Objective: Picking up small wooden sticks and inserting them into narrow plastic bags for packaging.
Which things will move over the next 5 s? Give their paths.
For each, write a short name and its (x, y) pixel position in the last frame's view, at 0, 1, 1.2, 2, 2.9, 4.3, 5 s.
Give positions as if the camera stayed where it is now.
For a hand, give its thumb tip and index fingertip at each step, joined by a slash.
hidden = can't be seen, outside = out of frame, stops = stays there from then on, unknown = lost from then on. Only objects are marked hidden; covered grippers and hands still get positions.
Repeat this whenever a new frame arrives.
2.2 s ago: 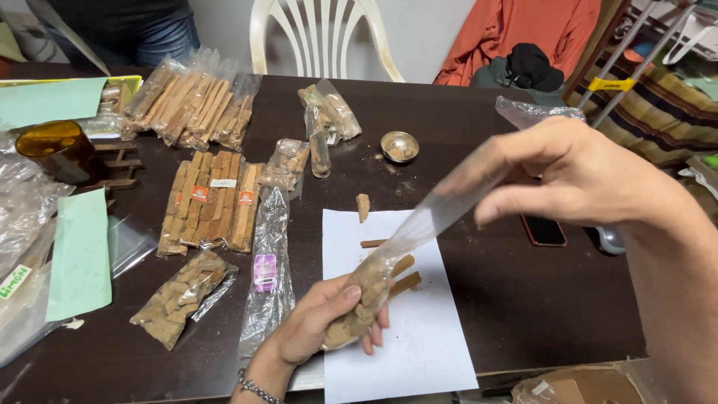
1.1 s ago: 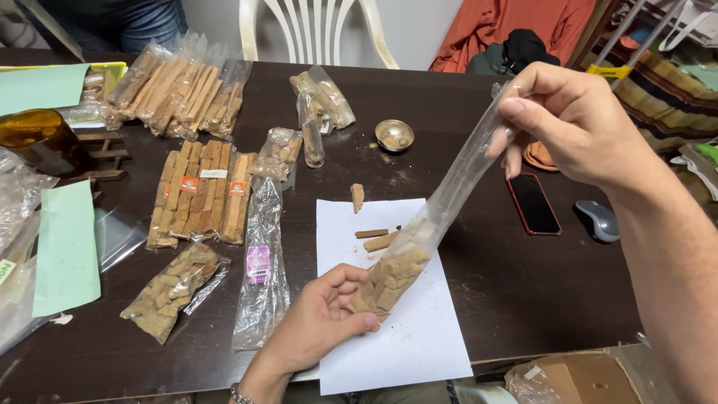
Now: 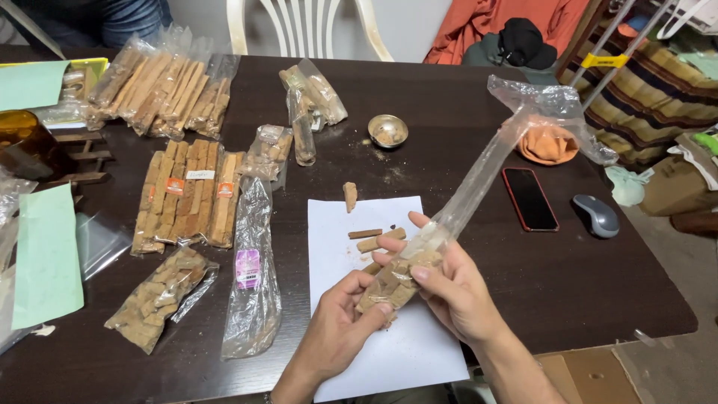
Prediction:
left hand: (390, 306)/(389, 299) (380, 301)/(376, 285) (382, 300)/(377, 273) (390, 305)/(387, 273) (387, 304)/(389, 293) (397, 320)/(398, 313) (397, 328)/(397, 320)
right hand: (417, 269)/(412, 216) (410, 274)/(409, 215) (411, 270)/(410, 218) (417, 273)/(413, 216) (413, 281)/(407, 228) (425, 268)/(407, 245) (421, 265)/(398, 243)

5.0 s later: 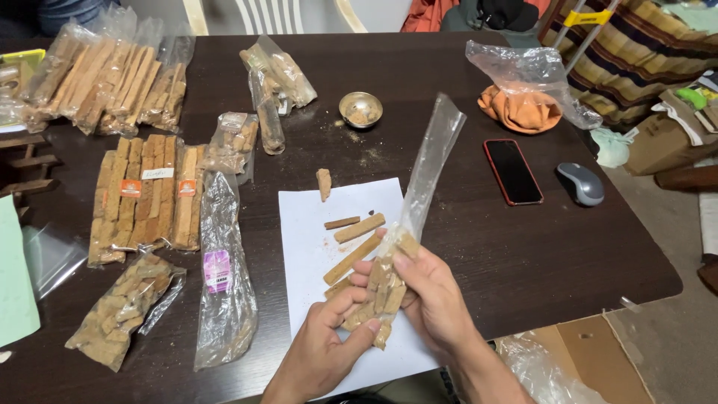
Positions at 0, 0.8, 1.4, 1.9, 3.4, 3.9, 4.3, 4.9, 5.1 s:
narrow clear plastic bag of wood pieces: (402, 245) (403, 246) (403, 241) (397, 242) (336, 273) (318, 252) (299, 273) (295, 265) (301, 263)
bunch of small wood chunks: hidden hidden hidden (407, 214) (358, 182) (346, 170) (364, 185) (342, 235) (330, 238)
left hand: (377, 322)/(377, 314) (381, 328)/(386, 321) (378, 326)/(388, 318) (377, 328)/(389, 321) (344, 353)/(327, 302) (310, 322)/(309, 305) (281, 347)/(282, 329) (289, 341)/(285, 331) (296, 333)/(291, 326)
right hand: (397, 256)/(375, 233) (410, 251)/(372, 255) (394, 275)/(383, 226) (404, 242)/(392, 212) (350, 201)/(359, 140) (339, 191)/(347, 134) (361, 202)/(355, 176) (370, 230)/(348, 210) (373, 206)/(356, 172)

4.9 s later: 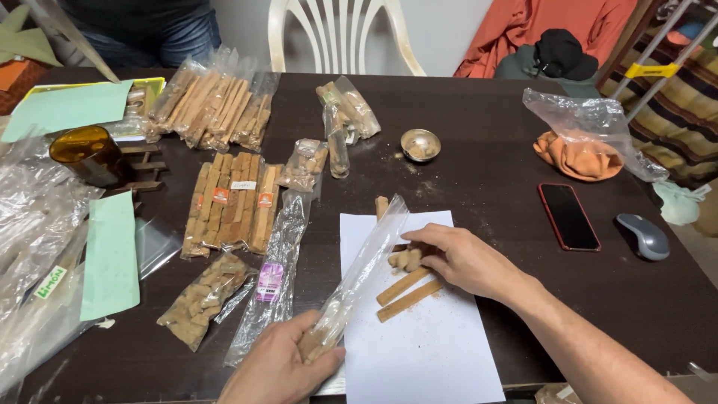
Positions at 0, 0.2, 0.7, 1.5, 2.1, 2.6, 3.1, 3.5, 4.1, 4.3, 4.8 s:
narrow clear plastic bag of wood pieces: (353, 283) (360, 281) (391, 278) (406, 265) (407, 256) (407, 263) (398, 260) (407, 267) (409, 274) (415, 273) (422, 273)
short tan wooden stick: hidden hidden hidden hidden hidden hidden hidden hidden hidden (417, 270) (432, 260)
left hand: (342, 353)/(338, 343) (351, 345)/(346, 339) (376, 344)/(361, 340) (356, 321)/(362, 302) (382, 318)/(377, 313) (383, 326)/(382, 323) (383, 316)/(392, 325) (380, 316)/(391, 294) (381, 325)/(377, 304) (379, 327)/(376, 305) (382, 332)/(376, 305)
right hand: (423, 259)/(403, 238) (431, 237)/(417, 204) (444, 232)/(451, 215) (489, 200)/(484, 204) (419, 268)/(401, 242) (420, 265)/(403, 248) (389, 308)/(384, 263) (389, 312)/(383, 267) (403, 316)/(388, 272) (399, 304)/(391, 265) (402, 291)/(396, 261)

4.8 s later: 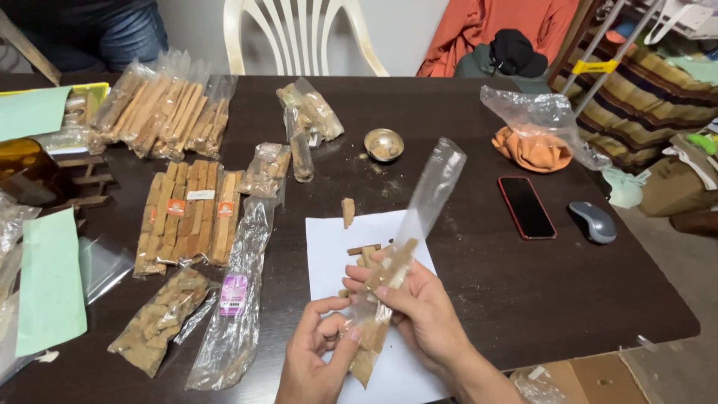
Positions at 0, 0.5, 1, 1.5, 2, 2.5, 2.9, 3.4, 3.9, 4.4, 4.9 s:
narrow clear plastic bag of wood pieces: (393, 269) (385, 272) (384, 275) (372, 287) (357, 306) (343, 327) (324, 322) (319, 324) (325, 299) (331, 289) (347, 278)
short tan wooden stick: (402, 256) (397, 249) (403, 231) (389, 251) (399, 235) (401, 233) (406, 226) (390, 222) hidden hidden hidden
left hand: (357, 332)/(350, 306) (352, 334)/(344, 308) (357, 340)/(347, 312) (339, 360)/(328, 329) unknown
right hand: (373, 289)/(366, 259) (373, 283)/(363, 257) (385, 263)/(377, 238) (374, 265)/(374, 240) (374, 259)/(376, 223) (381, 250)/(375, 223) (395, 230)/(392, 206) (367, 253)/(362, 248) (394, 196)/(397, 199) (392, 181)/(402, 188) (398, 187)/(397, 207)

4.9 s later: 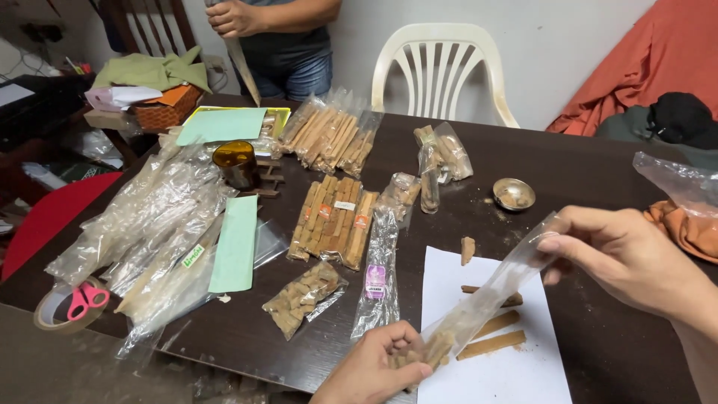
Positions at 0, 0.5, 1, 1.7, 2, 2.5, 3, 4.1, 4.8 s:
narrow clear plastic bag of wood pieces: (471, 312) (476, 305) (492, 300) (514, 283) (495, 285) (481, 279) (485, 280) (488, 285) (489, 286)
left hand: (430, 369)/(422, 359) (433, 363)/(434, 332) (453, 374)/(445, 330) (479, 358)/(469, 332) (479, 352)/(465, 337) (478, 350)/(466, 333) (482, 350)/(471, 337) (490, 356)/(485, 347) (487, 340)/(479, 354)
right hand: (544, 240)/(537, 258) (515, 296)/(499, 240) (473, 286)/(466, 279) (504, 287)/(463, 287) (484, 330)/(464, 297) (479, 344)/(468, 319) (479, 350)/(478, 332) (487, 355)/(489, 362) (490, 345)/(470, 318)

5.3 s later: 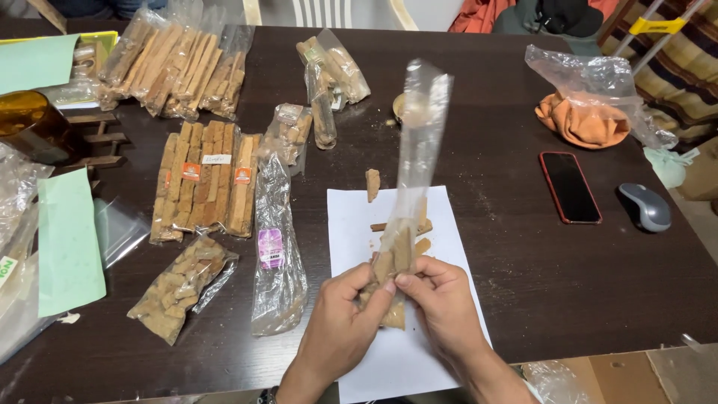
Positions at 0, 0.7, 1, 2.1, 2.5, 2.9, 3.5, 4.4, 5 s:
narrow clear plastic bag of wood pieces: (404, 224) (400, 242) (395, 216) (420, 233) (424, 236) (425, 247) (414, 250) (381, 250) (330, 208)
short tan wooden stick: hidden hidden (390, 222) (420, 242) (424, 251) (424, 250) (423, 233) (427, 219) (421, 254)
left hand: (390, 286)/(374, 307) (399, 278)/(400, 271) (403, 258)/(409, 253) (416, 273)/(418, 272) (412, 279)/(410, 280) (411, 276)/(409, 283) (409, 264)/(416, 278) (367, 268)/(385, 265) (333, 212)/(337, 213)
right hand: (393, 279)/(397, 283) (400, 278)/(390, 277) (398, 280)/(392, 286) (488, 202)/(496, 132) (488, 203)/(492, 171) (502, 225)/(490, 217) (482, 249)/(451, 234) (472, 237)/(445, 221) (433, 267)/(418, 239)

